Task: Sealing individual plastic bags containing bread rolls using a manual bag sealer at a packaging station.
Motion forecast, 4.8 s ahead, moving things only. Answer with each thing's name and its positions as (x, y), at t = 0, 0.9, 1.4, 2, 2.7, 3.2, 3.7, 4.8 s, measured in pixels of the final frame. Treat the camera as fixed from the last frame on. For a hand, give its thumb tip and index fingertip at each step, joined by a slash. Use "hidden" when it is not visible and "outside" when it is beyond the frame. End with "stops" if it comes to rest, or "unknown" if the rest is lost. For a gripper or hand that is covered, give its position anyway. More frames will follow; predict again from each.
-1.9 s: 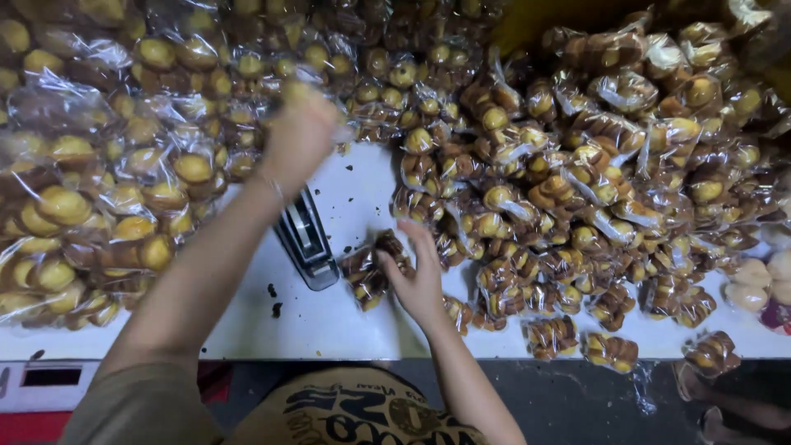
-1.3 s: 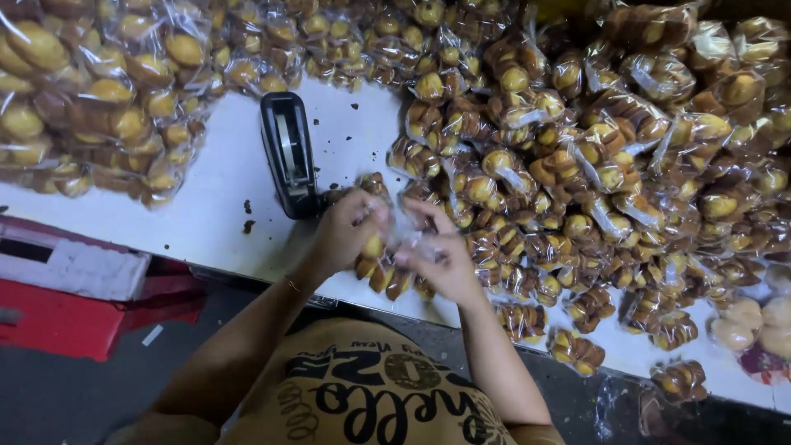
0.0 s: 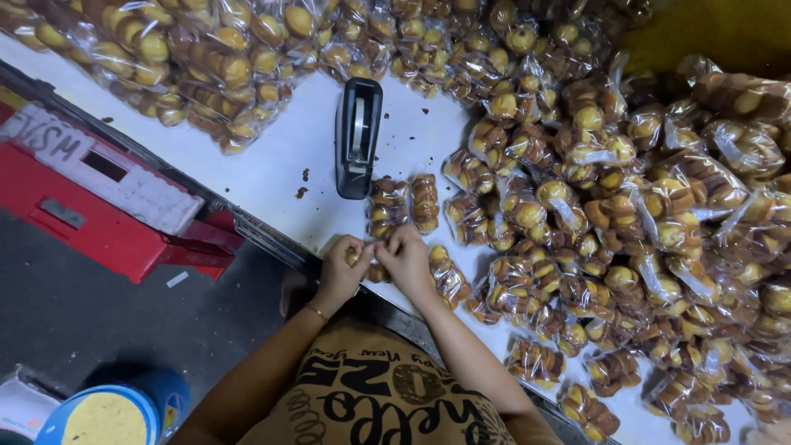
small clear bag of bread rolls: (373, 262) (413, 201) (478, 218) (478, 224) (477, 230) stops
small clear bag of bread rolls: hidden hidden (429, 46) (435, 229) (414, 278) (389, 280) (380, 274) (402, 221)
left hand: (369, 245)/(354, 253) (407, 195)/(390, 201) (436, 34)/(446, 34) (427, 191)/(432, 194) (432, 269)/(425, 261) (399, 263)/(398, 251) (381, 260)/(378, 263) (418, 167)/(403, 170)
right hand: (379, 244)/(394, 252) (411, 178)/(420, 178) (444, 210)/(452, 209) (438, 232)/(469, 197) (455, 262)/(454, 229) (412, 257)/(415, 243) (394, 261)/(393, 271) (413, 191)/(421, 196)

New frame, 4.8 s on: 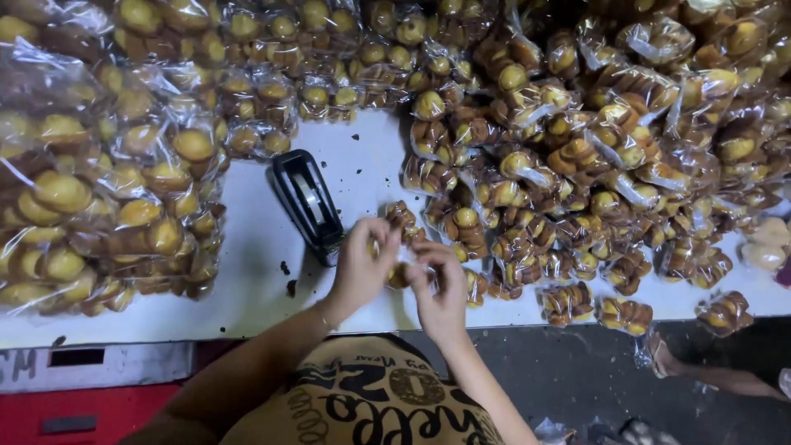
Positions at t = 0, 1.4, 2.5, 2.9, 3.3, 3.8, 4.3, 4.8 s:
small clear bag of bread rolls: (400, 267) (442, 241) stops
small clear bag of bread rolls: hidden (432, 325) (375, 300) (356, 294) (398, 255) (472, 222) stops
small clear bag of bread rolls: hidden hidden hidden hidden hidden hidden (464, 271) (437, 326)
left hand: (398, 234)/(385, 242) (457, 335)/(446, 324) (366, 299)/(356, 316) (342, 289)/(332, 302) (392, 232)/(377, 237) outside (462, 235)/(457, 239) (442, 309)/(432, 300)
right hand: (409, 263)/(417, 261) (441, 324)/(441, 305) (350, 258)/(357, 237) (363, 259)/(365, 258) (407, 251)/(413, 236) (476, 284)/(470, 278) (480, 269)/(471, 253) (447, 294)/(431, 286)

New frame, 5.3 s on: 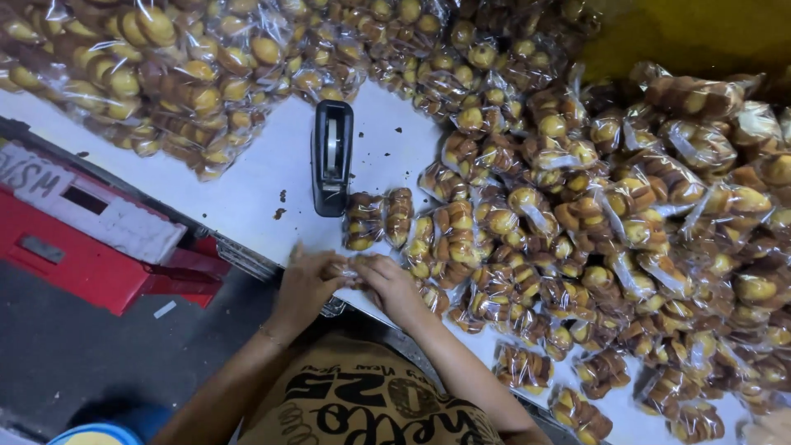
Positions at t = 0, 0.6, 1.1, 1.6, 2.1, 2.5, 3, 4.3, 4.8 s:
small clear bag of bread rolls: (347, 273) (337, 274) (324, 236) (402, 254) (519, 266) (516, 260) (512, 253) stops
small clear bag of bread rolls: hidden hidden hidden hidden hidden (507, 59) (388, 303) (355, 264) (308, 245)
left hand: (355, 280)/(350, 263) (331, 252)/(320, 251) (317, 203)/(317, 197) (472, 62)/(475, 39) outside (500, 28)/(504, 29) (403, 280)/(400, 284) (356, 262)/(335, 272) (305, 220)/(287, 231)
right hand: (361, 278)/(351, 268) (319, 173)/(328, 179) (334, 208)/(333, 208) (398, 244)/(418, 238) (509, 277)/(547, 281) (488, 237)/(516, 216) (398, 298)/(400, 295) (359, 254)/(369, 266) (324, 195)/(332, 200)

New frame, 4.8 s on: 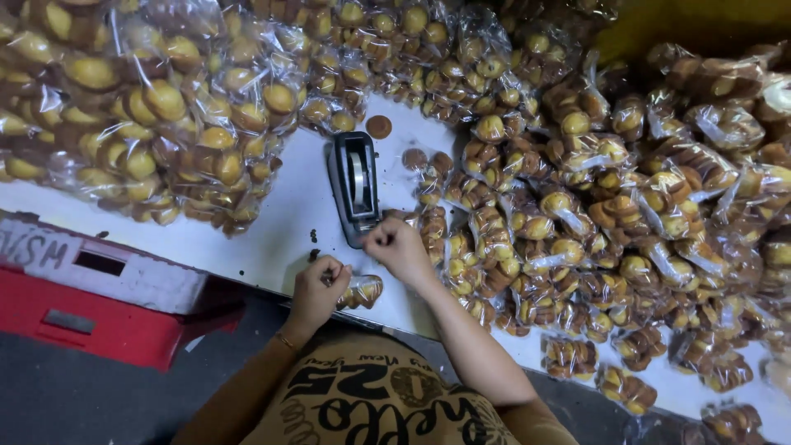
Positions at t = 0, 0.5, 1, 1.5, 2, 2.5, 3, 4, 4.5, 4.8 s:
small clear bag of bread rolls: (353, 290) (406, 271) (589, 315) (597, 291) (588, 352) stops
small clear bag of bread rolls: (429, 172) (429, 172) (429, 172) (465, 191) (548, 300) (464, 321) (360, 301) (327, 265) (395, 291) (453, 316)
left hand: (348, 268)/(333, 283) (414, 276)/(398, 291) (393, 149)/(397, 152) (462, 173)/(475, 180) (529, 288)/(537, 276) (462, 337)/(474, 311) (350, 294)/(370, 276) (318, 248)/(336, 251) (378, 283)/(410, 258) (419, 297)/(449, 275)
right hand: (364, 242)/(372, 246) (424, 265)/(441, 253) (598, 322)/(615, 325) (605, 312)/(642, 315) (604, 339)/(621, 338) (478, 332)/(489, 336) (395, 199)/(391, 200) (359, 290)/(362, 274) (412, 313)/(419, 296) (458, 339)/(463, 315)

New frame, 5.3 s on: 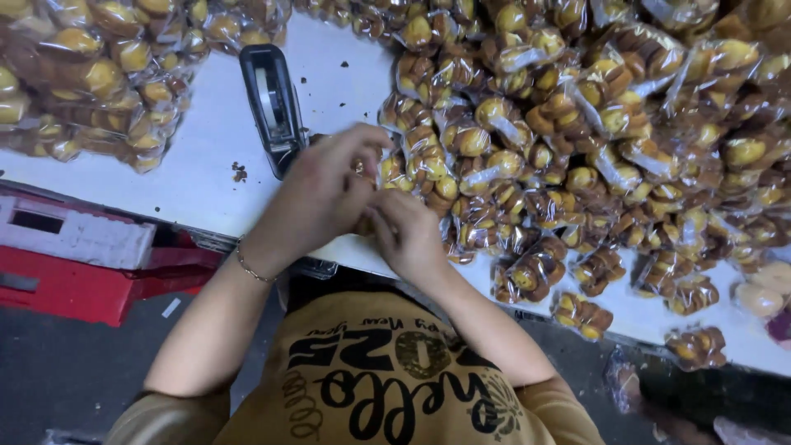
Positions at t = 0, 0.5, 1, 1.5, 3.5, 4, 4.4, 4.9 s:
small clear bag of bread rolls: (368, 213) (382, 232) (358, 243) (318, 214) (352, 77) stops
small clear bag of bread rolls: hidden hidden hidden hidden hidden (354, 250) (374, 256) (314, 217)
left hand: (360, 189)/(387, 148) (360, 193)/(367, 207) (357, 229)/(353, 224) (305, 209)/(300, 196) unknown
right hand: (365, 213)/(356, 205) (388, 236)/(393, 211) (374, 202)/(369, 182) (309, 210)/(301, 199) (360, 155)/(371, 136) (380, 239)/(370, 231) (373, 237)/(379, 214) (318, 216)/(326, 218)

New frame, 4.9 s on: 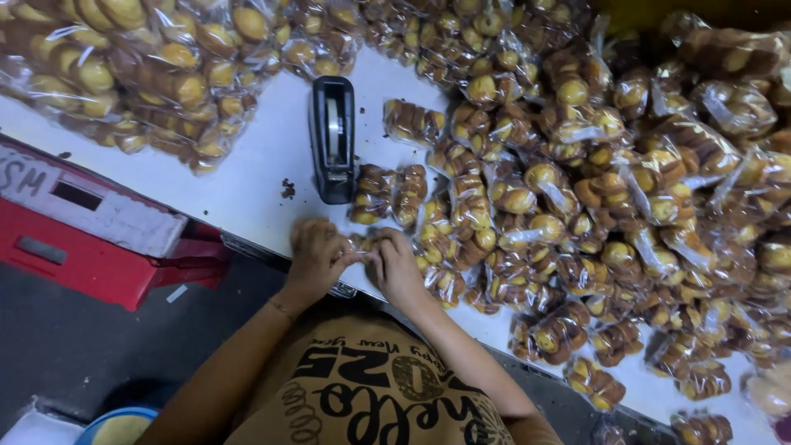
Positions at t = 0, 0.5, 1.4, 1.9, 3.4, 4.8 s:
small clear bag of bread rolls: (358, 251) (320, 229) (442, 160) hidden hidden hidden
small clear bag of bread rolls: hidden hidden outside (491, 174) (342, 250) (485, 170)
left hand: (362, 255)/(347, 253) (317, 211)/(298, 220) outside (499, 124)/(496, 122) (339, 231)/(324, 238) (448, 22)/(451, 17)
right hand: (364, 252)/(370, 253) (326, 167)/(333, 172) (393, 192)/(402, 190) (478, 198)/(512, 165) (329, 160)/(338, 168) (443, 191)/(470, 165)

